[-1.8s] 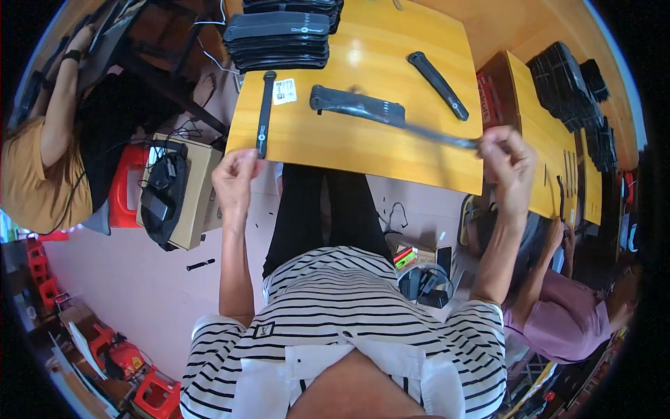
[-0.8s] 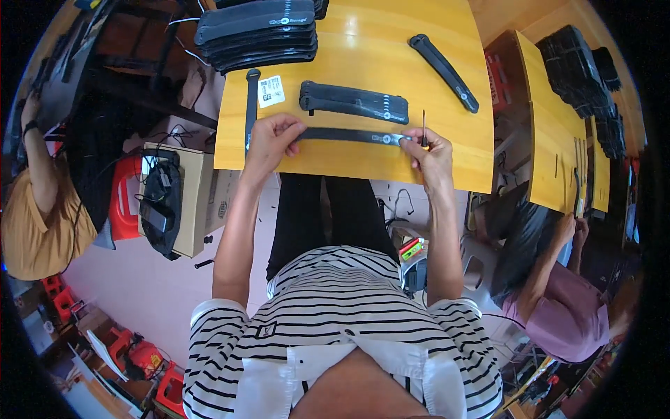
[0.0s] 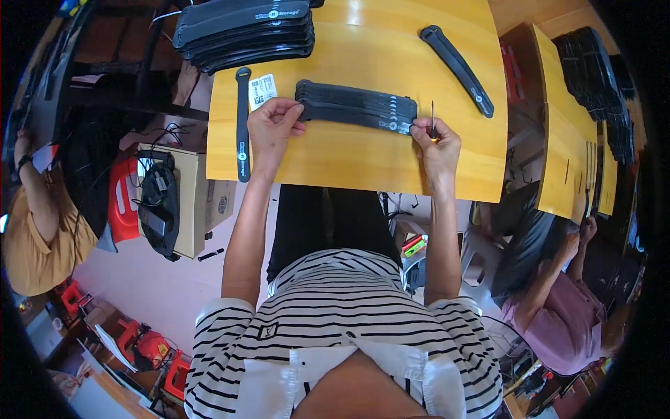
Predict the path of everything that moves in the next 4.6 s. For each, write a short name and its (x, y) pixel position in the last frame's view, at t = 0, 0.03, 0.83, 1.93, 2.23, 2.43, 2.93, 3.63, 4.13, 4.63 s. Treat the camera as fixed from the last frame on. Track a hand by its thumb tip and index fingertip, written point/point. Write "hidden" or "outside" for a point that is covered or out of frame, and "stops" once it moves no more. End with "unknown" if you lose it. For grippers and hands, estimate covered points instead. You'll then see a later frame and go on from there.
bunch of black straps stuck together: (242, 123) (242, 123) (242, 123) (242, 123) (242, 123) (242, 123) (242, 123) (242, 123) (242, 123) (240, 149)
small screwdriver with yellow handle: (432, 128) (432, 128) (431, 128) (430, 124) (426, 120) (438, 117) (396, 69) (415, 86) (430, 101) (405, 193)
left hand: (300, 107)/(300, 104) (300, 106)/(300, 104) (300, 105)/(298, 104) (303, 104)/(299, 105) (301, 101)/(296, 102) (287, 96)/(283, 92) (344, 124)/(319, 81) (352, 128)/(323, 80) (280, 121)/(247, 93) (255, 152)/(248, 147)
right hand: (413, 129)/(415, 126) (413, 128)/(415, 125) (412, 127)/(416, 128) (413, 123)/(417, 124) (413, 121)/(416, 122) (424, 113)/(425, 115) (400, 79)/(403, 78) (355, 72)/(356, 66) (424, 104)/(425, 96) (396, 197)/(394, 190)

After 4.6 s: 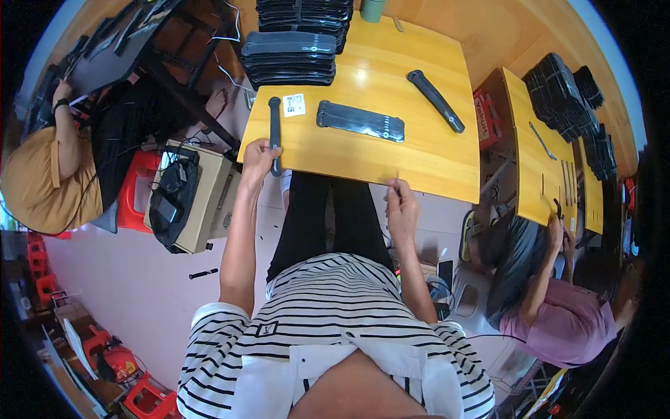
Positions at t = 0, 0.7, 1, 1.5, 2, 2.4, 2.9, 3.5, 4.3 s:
bunch of black straps stuck together: (275, 134) (281, 146) (260, 140) (268, 140) (268, 141) (271, 137) (267, 152) (276, 156) (322, 140)
small screwdriver with yellow handle: (397, 185) (353, 198) (330, 191) (335, 189) (333, 188) (341, 187) hidden hidden (362, 192)
left hand: (280, 150)/(274, 147) (311, 161)/(322, 160) (295, 150)/(305, 149) (308, 158)/(315, 154) (310, 158)/(313, 157) (319, 159)/(319, 158) (321, 167)/(322, 163) (327, 166)/(330, 163) (345, 175)/(341, 175)
right hand: (390, 188)/(388, 184) (343, 180)/(339, 170) (335, 197)/(323, 170) (340, 193)/(327, 168) (338, 194)/(324, 167) (344, 193)/(329, 170) (347, 195)/(333, 174) (353, 199)/(340, 174) (363, 197)/(354, 180)

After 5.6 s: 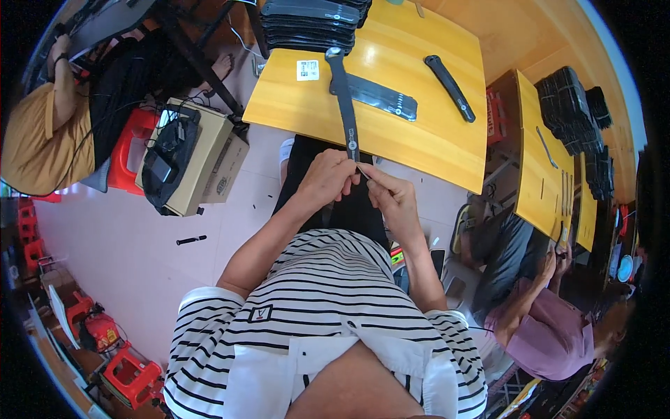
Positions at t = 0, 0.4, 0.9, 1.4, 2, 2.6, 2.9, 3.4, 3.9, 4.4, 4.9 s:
bunch of black straps stuck together: (345, 107) (348, 145) (366, 164) (373, 162) (388, 155) (416, 156) (412, 172) (281, 96) (292, 94) (294, 84) (294, 84)
black hook-and-loop strap with white logo: hidden hidden hidden hidden hidden (452, 150) (502, 137) (485, 112) (459, 117) (407, 127) (344, 136)
small screwdriver with yellow handle: (367, 178) (378, 201) (364, 215) (381, 198) (393, 194) (458, 183) (526, 144) (519, 137) (495, 154) (450, 179) (407, 174)
left hand: (353, 166)/(351, 182) (347, 190)/(341, 206) (354, 219)/(347, 233) (371, 207)/(356, 227) (379, 190)/(366, 213) (371, 161)/(349, 182) (347, 192)/(323, 208) (277, 120)/(274, 139) (286, 123)/(286, 128) (343, 139)/(354, 163) (362, 133)/(370, 140)
right hand: (370, 185)/(361, 164) (354, 200)/(361, 186) (362, 226)/(369, 219) (373, 210)/(374, 215) (381, 195)/(383, 200) (485, 148)/(484, 163) (551, 134)/(548, 143) (512, 134)/(511, 143) (481, 140)/(485, 145) (429, 171)/(433, 167) (391, 175)/(390, 174)

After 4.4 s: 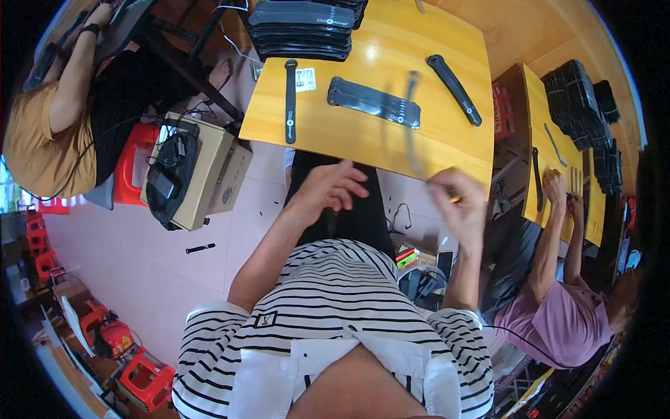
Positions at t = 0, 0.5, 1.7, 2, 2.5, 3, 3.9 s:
black hook-and-loop strap with white logo: (408, 141) (343, 150) (370, 112) stops
small screwdriver with yellow handle: (453, 196) (410, 186) (427, 134) (426, 134) (427, 133) (427, 133) (440, 129)
left hand: (341, 155)/(355, 178) (361, 147)/(370, 153) (330, 102)/(327, 101) (328, 102)/(326, 101) (329, 102)/(326, 100) (329, 101)/(325, 101) (319, 90)/(316, 87)
right hand: (432, 187)/(436, 184) (393, 188)/(393, 186) (413, 131)/(415, 138) (412, 131)/(414, 138) (411, 129)/(415, 138) (412, 130)/(415, 137) (427, 123)/(428, 129)

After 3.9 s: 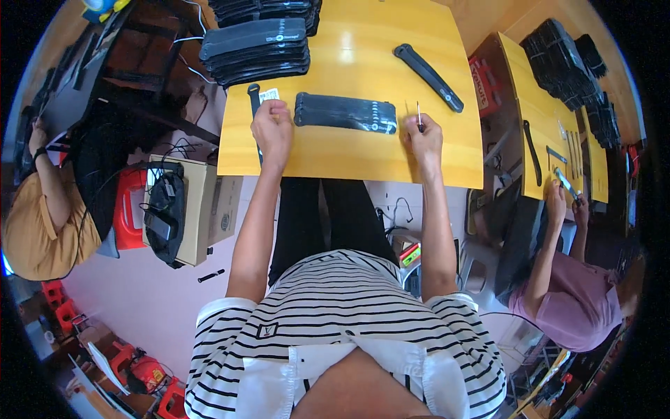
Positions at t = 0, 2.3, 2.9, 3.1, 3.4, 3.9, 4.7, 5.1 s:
bunch of black straps stuck together: (255, 113) (272, 140) (249, 160) (242, 159) (244, 155) (235, 161) (240, 154) (239, 154)
small screwdriver with yellow handle: (420, 124) hidden (333, 194) (315, 204) (315, 204) hidden hidden hidden
left hand: (285, 110)/(283, 107) (296, 164)/(292, 157) (288, 169)/(298, 167) (285, 169)/(293, 167) (292, 169)/(295, 169) stops
right hand: (404, 120)/(407, 126) (333, 182)/(332, 183) (334, 198)/(325, 185) (326, 207)/(309, 186) (325, 210)/(307, 189) (329, 206)/(312, 188) (330, 210)/(308, 192) (329, 205)/(308, 187)

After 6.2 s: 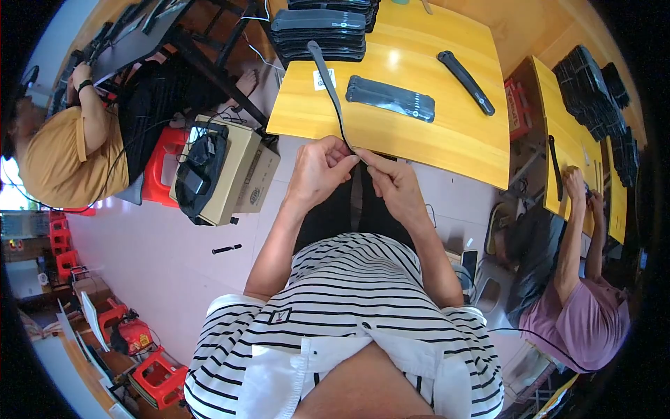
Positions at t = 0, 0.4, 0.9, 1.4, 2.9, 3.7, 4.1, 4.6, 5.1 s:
bunch of black straps stuck together: (335, 101) (335, 98) (341, 95) (338, 101) (363, 129) (383, 145) (383, 139) (392, 140) (321, 135)
small screwdriver with yellow handle: hidden hidden hidden hidden (389, 170) (395, 185) (396, 177) (399, 156) (493, 182)
left hand: (355, 157)/(349, 156) (353, 158)/(351, 160) (354, 155)/(350, 163) (346, 157)/(348, 163) (372, 166)/(354, 173) (369, 162)/(360, 182) (373, 167)/(356, 175) (385, 159)/(377, 171) (274, 121)/(267, 137)
right hand: (371, 169)/(359, 150) (371, 173)/(360, 155) (369, 179)/(356, 153) (370, 173)/(361, 153) (372, 169)/(374, 170) (379, 170)/(378, 166) (380, 168)/(380, 167) (389, 162)/(389, 174) (516, 158)/(514, 175)

